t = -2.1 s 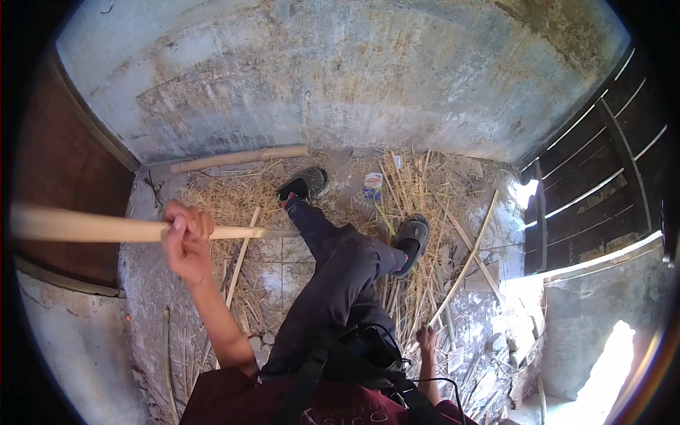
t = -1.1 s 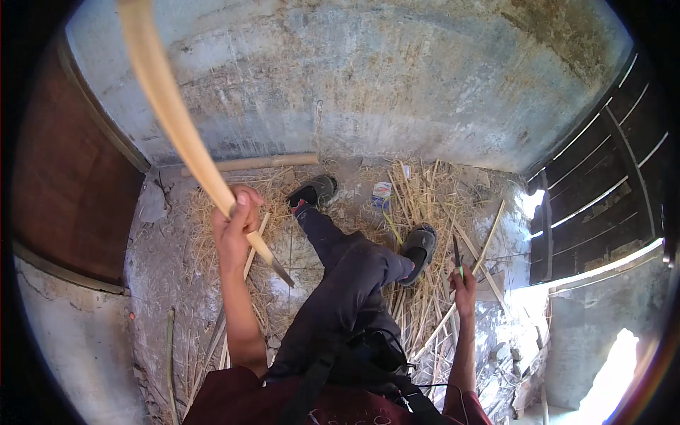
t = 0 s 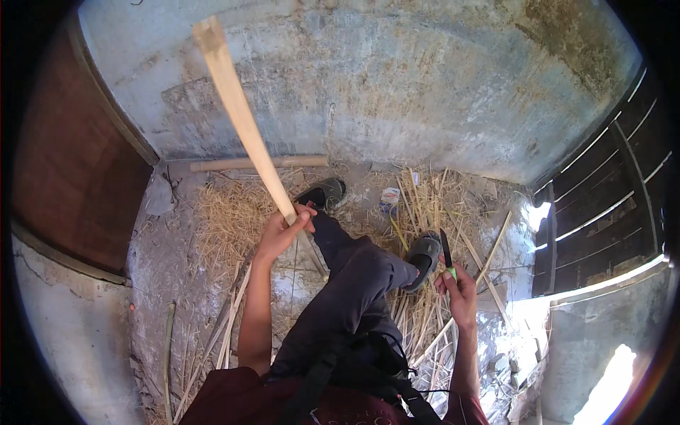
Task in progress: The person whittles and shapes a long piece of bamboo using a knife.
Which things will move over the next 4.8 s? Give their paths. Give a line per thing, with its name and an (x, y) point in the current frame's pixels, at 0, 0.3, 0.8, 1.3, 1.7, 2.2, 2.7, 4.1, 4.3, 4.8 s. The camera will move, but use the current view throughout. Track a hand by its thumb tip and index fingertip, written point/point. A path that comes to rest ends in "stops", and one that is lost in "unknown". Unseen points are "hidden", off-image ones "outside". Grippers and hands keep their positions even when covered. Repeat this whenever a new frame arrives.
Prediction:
long flat bamboo strip: (283, 202) (295, 198) (346, 235) (379, 268) (408, 265) (408, 264) (419, 267) (398, 274) (398, 275) (396, 283)
green-handled knife: (448, 263) (451, 262) (475, 278) (424, 266) (419, 263) (420, 260) (424, 270) (435, 261) (420, 267) (459, 239)
left hand: (308, 208)/(315, 212) (316, 212)/(327, 219) (340, 248)/(345, 245) (379, 279)/(371, 262) (400, 268)/(394, 280) (404, 272)/(398, 277) (414, 281)/(411, 274) (393, 291)/(387, 283) (393, 292)/(387, 285) (393, 297)/(388, 287)
right hand: (446, 273)/(441, 258) (448, 272)/(443, 255) (463, 281)/(476, 259) (423, 280)/(435, 268) (420, 277)/(429, 265) (421, 269)/(427, 260) (424, 276)/(429, 273) (431, 264)/(442, 258) (424, 276)/(428, 265) (461, 252)/(462, 245)

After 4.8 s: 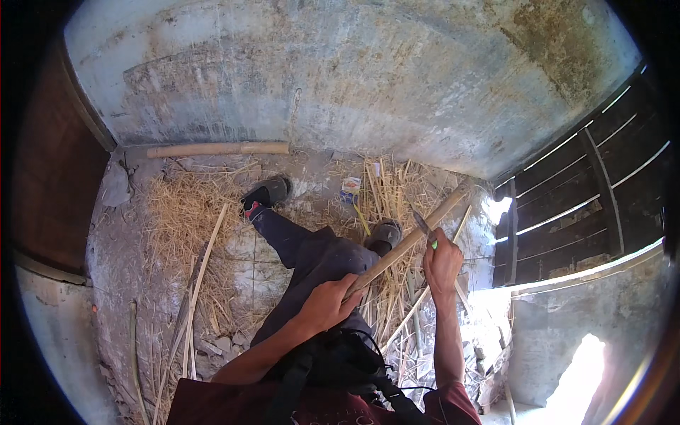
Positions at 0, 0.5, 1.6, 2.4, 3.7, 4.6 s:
long flat bamboo strip: (365, 278) (365, 278) (367, 280) (366, 279) (363, 263) (357, 261)
green-handled knife: (428, 234) (433, 229) (471, 210) (504, 214) (522, 237) (476, 229)
left hand: (364, 293)/(357, 283) (362, 294)/(356, 283) (362, 295)/(357, 285) (361, 296)/(358, 284) (358, 277)/(358, 280) (343, 269)/(351, 287)
right hand: (430, 246)/(431, 240) (439, 241)/(441, 230) (472, 222)/(476, 213) (496, 212)/(489, 206) (519, 229)/(513, 228) (464, 225)/(453, 216)

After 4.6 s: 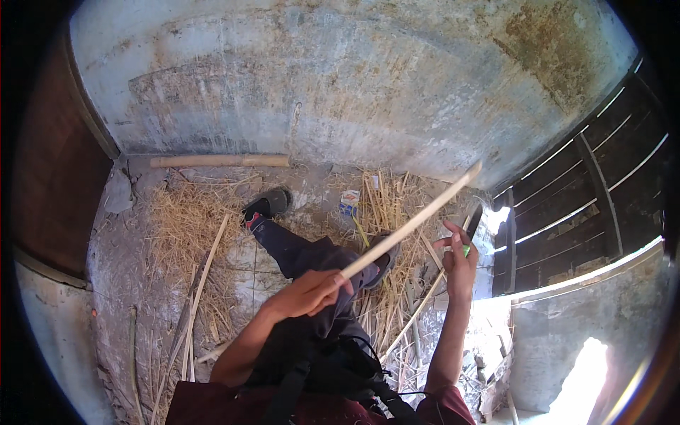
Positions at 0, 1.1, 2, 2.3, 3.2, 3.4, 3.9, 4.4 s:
long flat bamboo strip: (354, 268) (310, 238) (323, 271) (340, 285) (364, 291) (370, 283) (357, 267) (368, 261)
green-handled knife: (470, 236) (428, 244) (434, 256) (452, 255) (441, 247) (444, 251) (407, 264) (370, 276)
left hand: (340, 276)/(348, 293) (170, 245)/(183, 265) (219, 268)/(239, 265) (275, 307)/(282, 320) (363, 310)/(355, 286) (371, 298)/(359, 291) (357, 276)/(353, 288) (358, 283)/(355, 283)
right hand: (457, 233)/(447, 224) (428, 238)/(414, 220) (434, 252)/(416, 248) (453, 249)/(440, 250) (438, 246)/(424, 246) (453, 245)/(434, 240) (410, 266)/(415, 261) (367, 283)/(375, 277)

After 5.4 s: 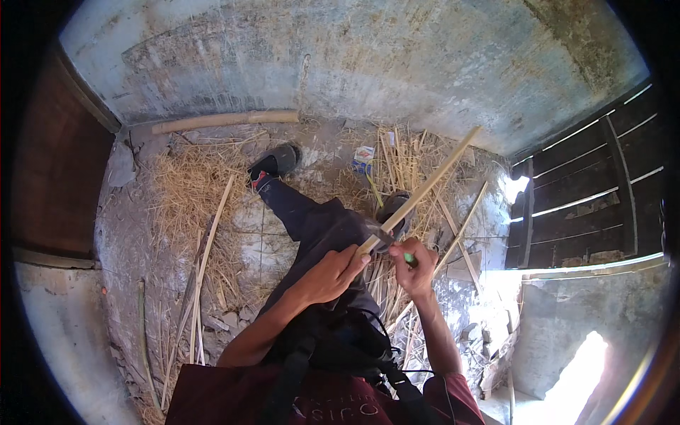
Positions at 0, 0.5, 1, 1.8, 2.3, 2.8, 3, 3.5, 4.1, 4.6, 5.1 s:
long flat bamboo strip: (372, 242) (380, 235) (394, 245) (381, 259) (388, 244) (377, 260) (373, 261) (370, 251) (388, 249) (377, 262) (364, 263)
green-handled knife: (394, 245) (387, 249) (394, 255) (438, 232) (385, 261) (424, 233) (436, 222) (400, 250) (392, 259) (424, 231) (431, 213)
left hand: (367, 259)/(357, 265) (369, 261)/(358, 263) (378, 276)/(363, 259) (367, 289)/(348, 271) (373, 278)/(355, 262) (371, 288)/(353, 268) (362, 293)/(346, 272) (358, 286)/(341, 265) (369, 290)/(354, 272) (368, 293)/(352, 272) (354, 294)/(338, 274)
right hand: (390, 249)/(399, 251) (388, 256)/(397, 242) (398, 258)/(399, 244) (437, 232)/(433, 226) (391, 263)/(387, 251) (422, 239)/(420, 230) (436, 224)/(434, 222) (406, 250)/(401, 243) (397, 263)/(396, 247) (427, 236)/(427, 227) (435, 216)/(435, 210)

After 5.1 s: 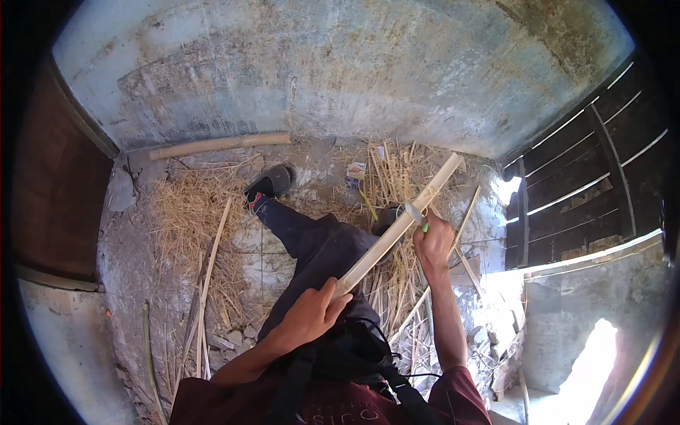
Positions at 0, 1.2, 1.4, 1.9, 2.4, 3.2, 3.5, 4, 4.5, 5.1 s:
long flat bamboo strip: (358, 272) (370, 253) (364, 251) (359, 255) (361, 254) (363, 257) (362, 253) (358, 252) (360, 254) (366, 249)
green-handled knife: (420, 220) (393, 239) (390, 244) (380, 248) (442, 202) (376, 252) (370, 251) (369, 244) (472, 206) (369, 258)
left hand: (350, 302)/(334, 284) (372, 271)/(358, 262) (365, 268)/(356, 264) (368, 273)/(351, 267) (363, 273)/(350, 270) (367, 276)/(354, 269) (365, 271)/(352, 268) (364, 268)/(355, 258) (363, 271)/(348, 274) (366, 265)/(350, 278)
right hand: (424, 222)/(424, 216) (396, 248)/(402, 240) (390, 253)/(395, 247) (378, 256)/(385, 253) (440, 210)/(440, 213) (376, 261)/(385, 257) (374, 260)/(382, 258) (372, 252)/(376, 249) (465, 214)/(465, 220) (371, 267)/(381, 265)

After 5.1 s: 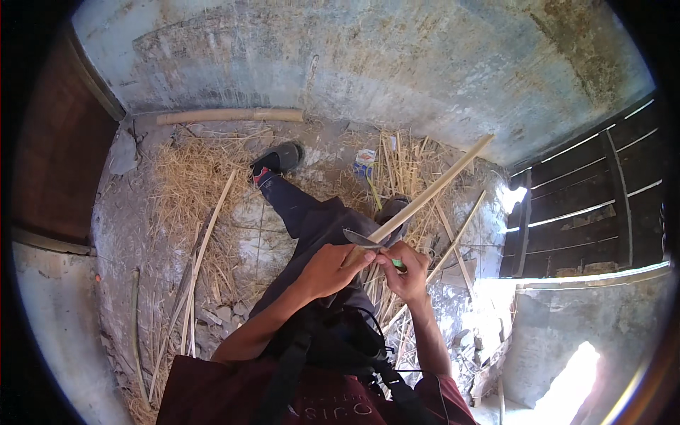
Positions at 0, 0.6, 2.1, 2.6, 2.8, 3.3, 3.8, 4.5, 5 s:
green-handled knife: (376, 248) (396, 236) (383, 234) (388, 237) (390, 238) (395, 241) (394, 236) (394, 231) (393, 227)
right hand: (377, 257)/(387, 256) (396, 242)/(403, 245) (386, 242)/(394, 242) (492, 234)/(491, 239) (460, 241)/(461, 245) (392, 246)/(400, 245) (393, 240)/(400, 244) (396, 238)/(405, 242) (396, 234)/(404, 239)

